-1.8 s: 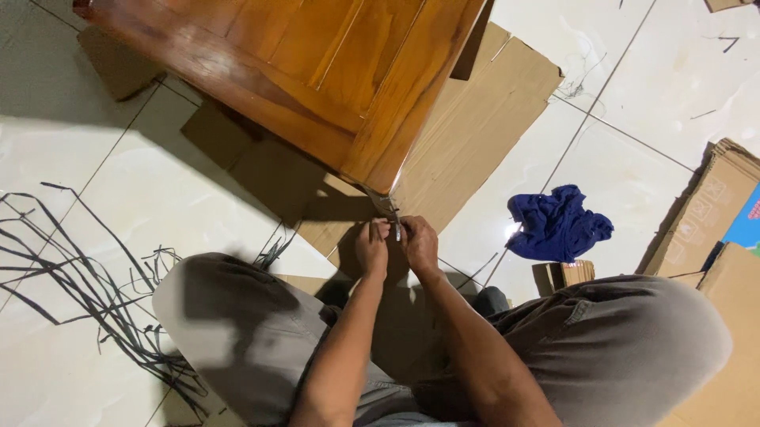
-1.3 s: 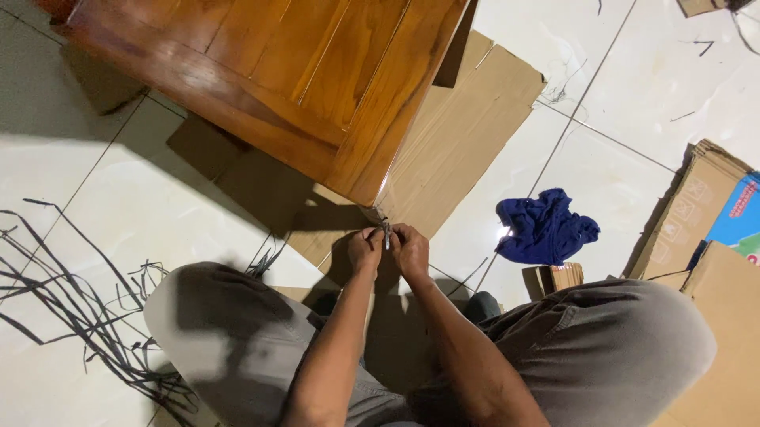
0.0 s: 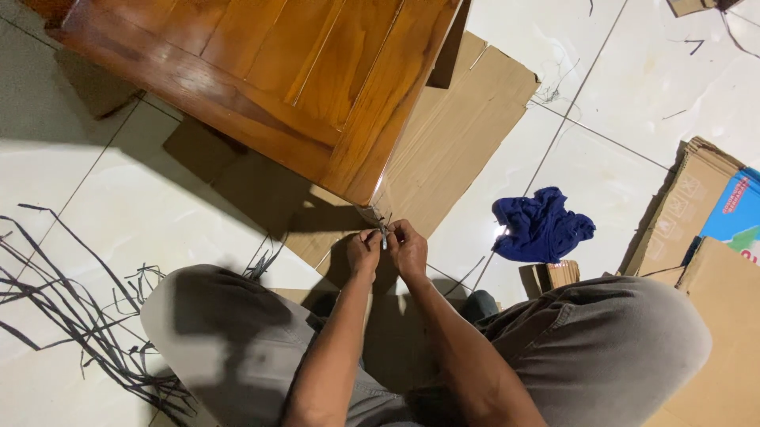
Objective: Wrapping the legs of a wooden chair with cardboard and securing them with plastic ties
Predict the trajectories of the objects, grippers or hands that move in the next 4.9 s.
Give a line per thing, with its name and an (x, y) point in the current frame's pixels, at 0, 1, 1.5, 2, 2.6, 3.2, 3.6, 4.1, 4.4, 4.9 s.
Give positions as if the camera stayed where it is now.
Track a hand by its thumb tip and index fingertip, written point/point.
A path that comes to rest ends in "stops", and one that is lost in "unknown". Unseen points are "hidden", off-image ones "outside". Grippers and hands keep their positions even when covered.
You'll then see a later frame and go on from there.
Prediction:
left hand: (378, 234)/(377, 234) (375, 236)/(377, 236) (379, 236)/(379, 230) (377, 234)/(377, 231) (378, 232)/(377, 228) (375, 231)/(371, 226) (378, 232)/(374, 227) (364, 228)/(361, 225) stops
right hand: (390, 237)/(390, 231) (387, 240)/(386, 233) (388, 236)/(387, 234) (389, 237)/(387, 234) (394, 231)/(400, 225) (400, 228)/(403, 223) (391, 240)/(391, 237) (399, 233)/(400, 233) (404, 233)/(405, 234) (412, 226)/(412, 222)

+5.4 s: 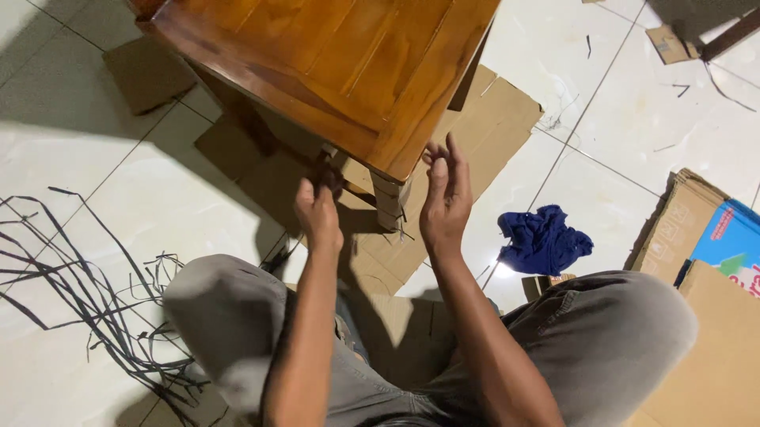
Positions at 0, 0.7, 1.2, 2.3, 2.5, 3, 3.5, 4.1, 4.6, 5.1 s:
wooden chair: (338, 69) (348, 60) (374, 44) (376, 39) (375, 40) (374, 60) (380, 78) (368, 101) stops
large flat cardboard sheet: (392, 184) (381, 171) (400, 150) (393, 140) (395, 142) (396, 151) (400, 164) (387, 171) stops
left hand: (327, 185)/(325, 174) (251, 118)/(251, 108) (260, 82)/(229, 59) (262, 90)/(251, 92) (264, 106)/(254, 110) (296, 145)/(280, 144) (306, 176)/(289, 170) (353, 219)/(316, 207) (358, 279)/(356, 266) (360, 303)/(353, 305)
right hand: (436, 161)/(448, 134) (449, 119)/(482, 86) (526, 63)/(535, 32) (503, 90)/(553, 49) (510, 81)/(556, 47) (556, 62)/(588, 30) (568, 65)/(593, 36) (476, 172)/(484, 167) (366, 250)/(363, 242) (362, 279)/(362, 275)

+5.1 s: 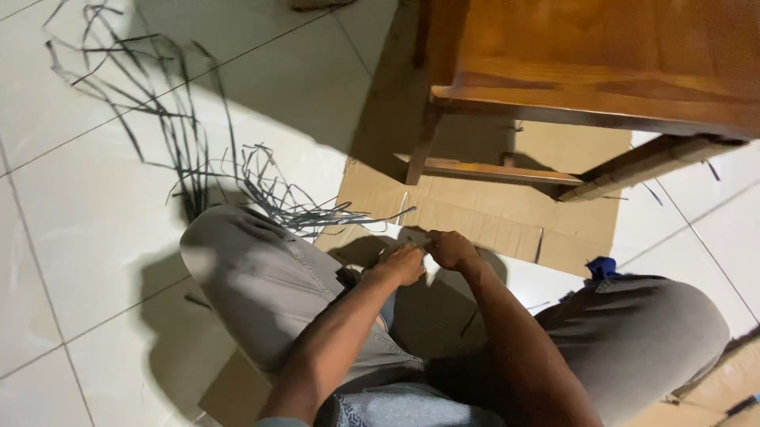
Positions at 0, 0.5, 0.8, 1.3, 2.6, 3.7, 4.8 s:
folded cardboard strip: hidden hidden (656, 347) (656, 347) (660, 296) (576, 261) (473, 235)
left hand: (422, 266)/(412, 266) (479, 272)/(471, 270) (522, 315)/(517, 299) (553, 349)/(554, 343) (572, 323)/(571, 306) (551, 288)/(544, 280) (461, 240)/(454, 239)
right hand: (431, 245)/(429, 242) (484, 264)/(480, 256) (523, 306)/(523, 293) (569, 346)/(570, 339) (663, 291)/(657, 289) (614, 247)/(617, 237) (486, 255)/(493, 226)

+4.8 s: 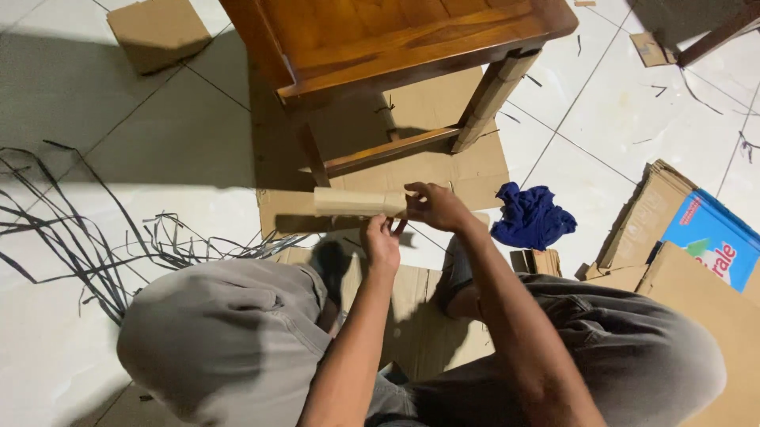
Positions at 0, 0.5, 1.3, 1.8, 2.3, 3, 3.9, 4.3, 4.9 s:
folded cardboard strip: (392, 204) (408, 174) (386, 144) (383, 144) (381, 150) (380, 149) (381, 149) (386, 147) (378, 154)
left hand: (386, 214)/(381, 216) (395, 192)/(395, 192) (365, 169)/(368, 172) (384, 171)/(378, 154) (366, 174)/(357, 165) (367, 167)/(358, 159) (374, 161)/(358, 171) (369, 168)/(350, 154) (338, 236)/(338, 226)
right hand: (408, 216)/(405, 190) (439, 180)/(440, 166) (407, 153)/(399, 134) (403, 147)/(404, 135) (398, 144)/(396, 125) (399, 148)/(399, 146) (395, 156)/(399, 143) (404, 169)/(404, 142) (379, 250)/(381, 235)

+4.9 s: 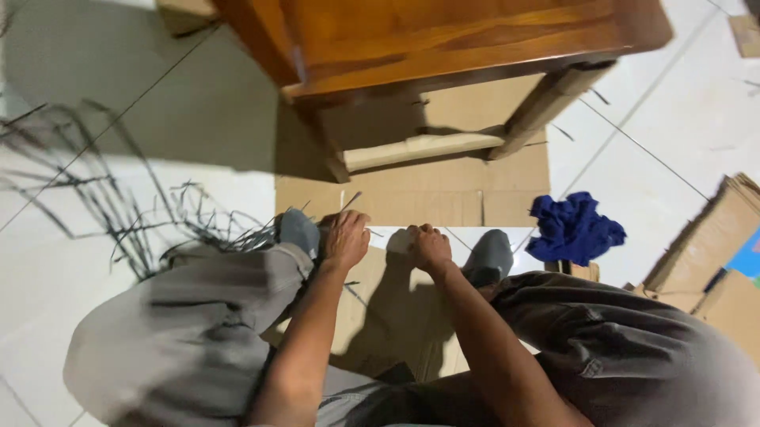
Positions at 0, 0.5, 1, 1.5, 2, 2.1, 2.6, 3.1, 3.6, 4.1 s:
bundle of short black plastic ties: (220, 231) (220, 231) (220, 231) (220, 231) (220, 231) (220, 231) (238, 248) (217, 248) (219, 248) (223, 249)
left hand: (367, 232)/(368, 221) (354, 250)/(350, 239) (324, 251)/(316, 239) (296, 246)/(284, 235) (301, 241)/(298, 228) (295, 242)/(293, 224) (276, 248)/(265, 230) (250, 239)/(248, 237) (256, 239)/(260, 234) (264, 242)/(266, 242)
right hand: (409, 250)/(413, 233) (375, 246)/(375, 232) (366, 245)/(362, 233) (364, 248)/(365, 239) (369, 250)/(368, 240) (372, 250)/(367, 239) (374, 248)/(368, 236) (364, 245)/(363, 234) (367, 248)/(369, 241) (368, 246)/(370, 242)

